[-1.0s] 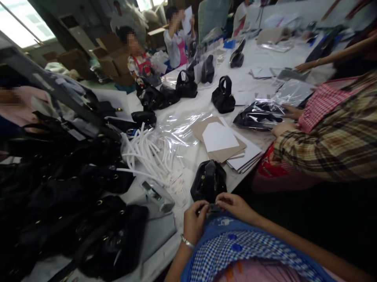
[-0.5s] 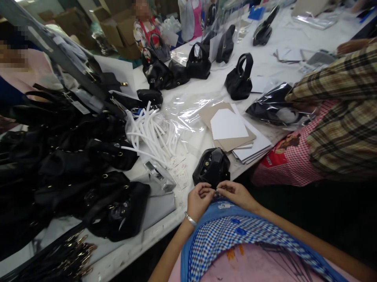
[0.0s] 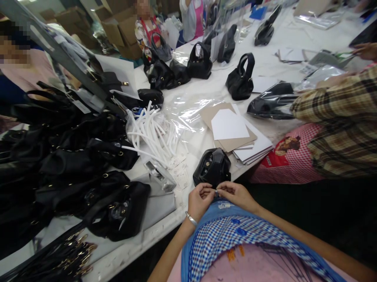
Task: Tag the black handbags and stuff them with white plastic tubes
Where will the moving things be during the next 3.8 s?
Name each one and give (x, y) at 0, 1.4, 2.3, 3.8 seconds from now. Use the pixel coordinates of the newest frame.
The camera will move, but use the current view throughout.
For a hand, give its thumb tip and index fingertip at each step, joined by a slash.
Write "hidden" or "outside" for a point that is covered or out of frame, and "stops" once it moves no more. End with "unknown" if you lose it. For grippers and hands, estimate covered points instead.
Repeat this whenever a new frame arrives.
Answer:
small hang tag: (216, 194) (213, 199) (227, 200) (218, 163)
left hand: (215, 192)/(212, 187) (209, 197)/(203, 191) (223, 198)/(215, 195) (213, 169)/(211, 168)
right hand: (218, 191)/(217, 190) (217, 204)/(213, 198) (233, 202)/(230, 202) (216, 163)/(215, 161)

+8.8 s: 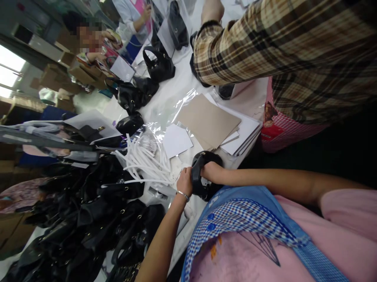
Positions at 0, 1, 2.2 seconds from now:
left hand: (195, 176)/(194, 171) (207, 182)/(202, 173) (207, 180)/(205, 177)
right hand: (204, 172)/(202, 174) (218, 174)/(213, 177) (207, 176)/(205, 177)

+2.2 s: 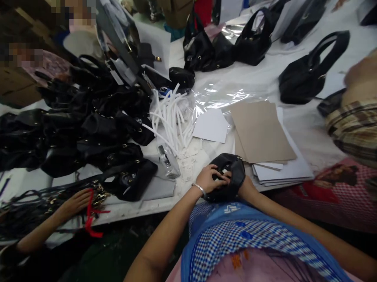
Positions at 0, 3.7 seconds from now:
black handbag: (226, 177) (214, 164)

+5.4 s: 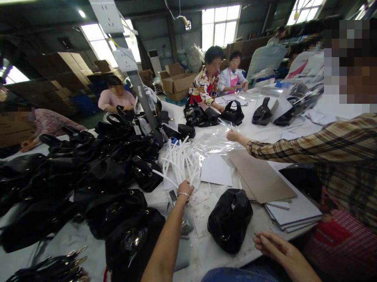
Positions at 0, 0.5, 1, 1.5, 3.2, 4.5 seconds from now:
white plastic tube: hidden hidden (174, 160) (260, 237) (244, 242) (237, 206)
left hand: (191, 187)/(190, 185) (183, 179)/(181, 180) (179, 166)/(180, 167) (264, 262)/(263, 262) (246, 218)/(241, 220) (232, 208)/(232, 203)

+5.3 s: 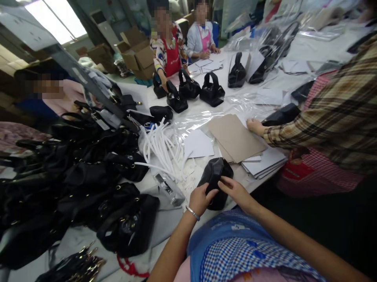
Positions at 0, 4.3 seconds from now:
black handbag: (212, 93) (231, 89)
right hand: (219, 181)/(215, 176) (226, 67)/(226, 70)

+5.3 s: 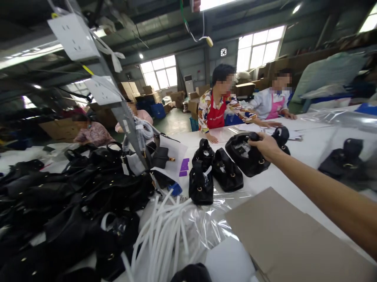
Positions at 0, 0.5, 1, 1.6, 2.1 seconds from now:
black handbag: (247, 154) outside hidden hidden hidden
right hand: (247, 143)/(249, 137) outside unknown

